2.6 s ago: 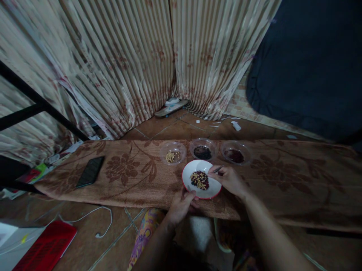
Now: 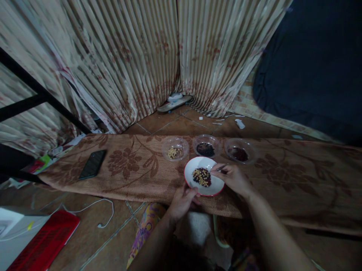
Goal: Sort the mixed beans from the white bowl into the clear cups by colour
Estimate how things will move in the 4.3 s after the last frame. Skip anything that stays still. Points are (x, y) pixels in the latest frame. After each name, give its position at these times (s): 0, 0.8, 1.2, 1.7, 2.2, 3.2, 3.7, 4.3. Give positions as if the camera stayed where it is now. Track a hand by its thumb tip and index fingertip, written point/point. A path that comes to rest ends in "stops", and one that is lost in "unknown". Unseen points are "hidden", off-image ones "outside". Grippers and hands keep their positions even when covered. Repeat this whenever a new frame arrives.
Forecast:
metal tweezers: (217, 170) (216, 164) (227, 148) (217, 169) (213, 170) (215, 172) (216, 170) (228, 149)
right hand: (211, 173)/(210, 173) (217, 164)/(216, 165) (225, 147)/(225, 148) (212, 172)/(211, 171) (208, 172)/(206, 172) (209, 174)/(209, 177) (211, 172)/(210, 173) (225, 148)/(225, 149)

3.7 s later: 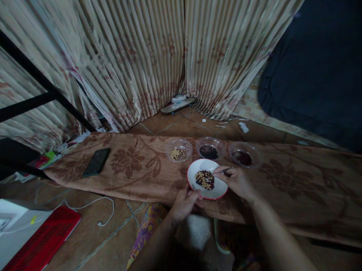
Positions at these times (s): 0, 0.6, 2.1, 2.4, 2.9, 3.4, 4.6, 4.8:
metal tweezers: (220, 172) (233, 152) (224, 172) (223, 169) (199, 144) (222, 168) (214, 158) (196, 143)
right hand: (215, 175)/(213, 176) (230, 151)/(229, 152) (219, 174)/(218, 175) (221, 171)/(219, 171) (196, 145)/(196, 145) (218, 170)/(217, 171) (209, 159)/(209, 160) (193, 145)/(193, 147)

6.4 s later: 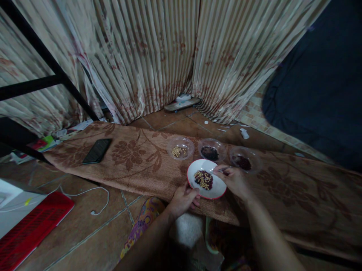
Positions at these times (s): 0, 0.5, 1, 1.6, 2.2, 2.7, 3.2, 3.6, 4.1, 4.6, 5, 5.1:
metal tweezers: (219, 170) (219, 171) (218, 162) (220, 161) (218, 171) (216, 172) (216, 172) (215, 172) (216, 171) (199, 147) (219, 165) (219, 169)
right hand: (214, 172)/(213, 173) (214, 172)/(213, 173) (214, 161)/(213, 162) (214, 161)/(213, 162) (213, 172)/(212, 172) (210, 172)/(209, 174) (210, 173)/(209, 173) (211, 173)/(208, 173) (211, 172)/(210, 172) (196, 148)/(196, 150) (213, 165)/(213, 166) (213, 169)/(212, 170)

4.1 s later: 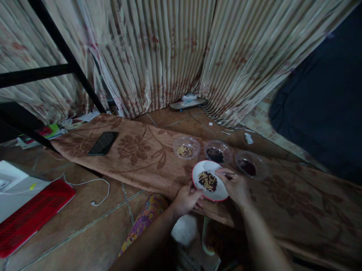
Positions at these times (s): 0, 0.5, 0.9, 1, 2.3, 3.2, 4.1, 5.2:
metal tweezers: (222, 173) (208, 148) (226, 168) (226, 172) (219, 172) (219, 171) (222, 168) (222, 174)
right hand: (217, 174)/(215, 174) (205, 148)/(204, 150) (221, 167)/(219, 168) (219, 171)/(218, 172) (214, 172)/(212, 172) (213, 172)/(211, 172) (218, 168)/(216, 169) (218, 174)/(216, 178)

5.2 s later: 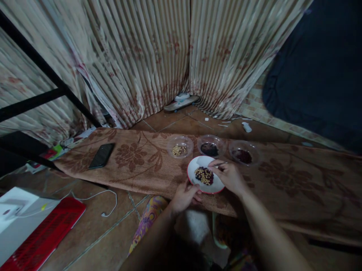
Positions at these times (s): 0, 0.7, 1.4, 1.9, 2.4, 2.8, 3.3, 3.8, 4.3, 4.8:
metal tweezers: (214, 166) (210, 168) (220, 166) (219, 166) (220, 169) (220, 170) (220, 169) (212, 147) (213, 150) (225, 165)
right hand: (210, 168)/(210, 171) (205, 172)/(204, 172) (215, 169)/(214, 169) (213, 169)/(212, 171) (215, 172)/(214, 172) (214, 173)/(213, 173) (214, 173)/(214, 172) (205, 149)/(205, 149) (209, 151)/(209, 151) (219, 166)/(218, 167)

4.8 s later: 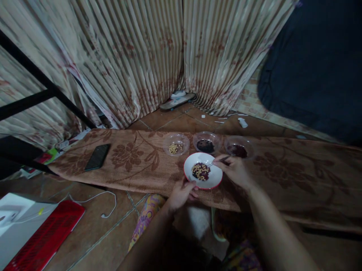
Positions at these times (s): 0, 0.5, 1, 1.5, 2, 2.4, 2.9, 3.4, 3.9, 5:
metal tweezers: (219, 161) (216, 162) (215, 162) (215, 162) (215, 163) (215, 163) (215, 163) (212, 165) (216, 165) (213, 163)
right hand: (214, 162)/(213, 164) (211, 163)/(211, 167) (210, 164)/(209, 165) (210, 164)/(210, 165) (209, 165)/(209, 165) (209, 165)/(209, 165) (209, 165)/(209, 165) (207, 168)/(206, 168) (212, 168)/(212, 168) (208, 166)/(207, 167)

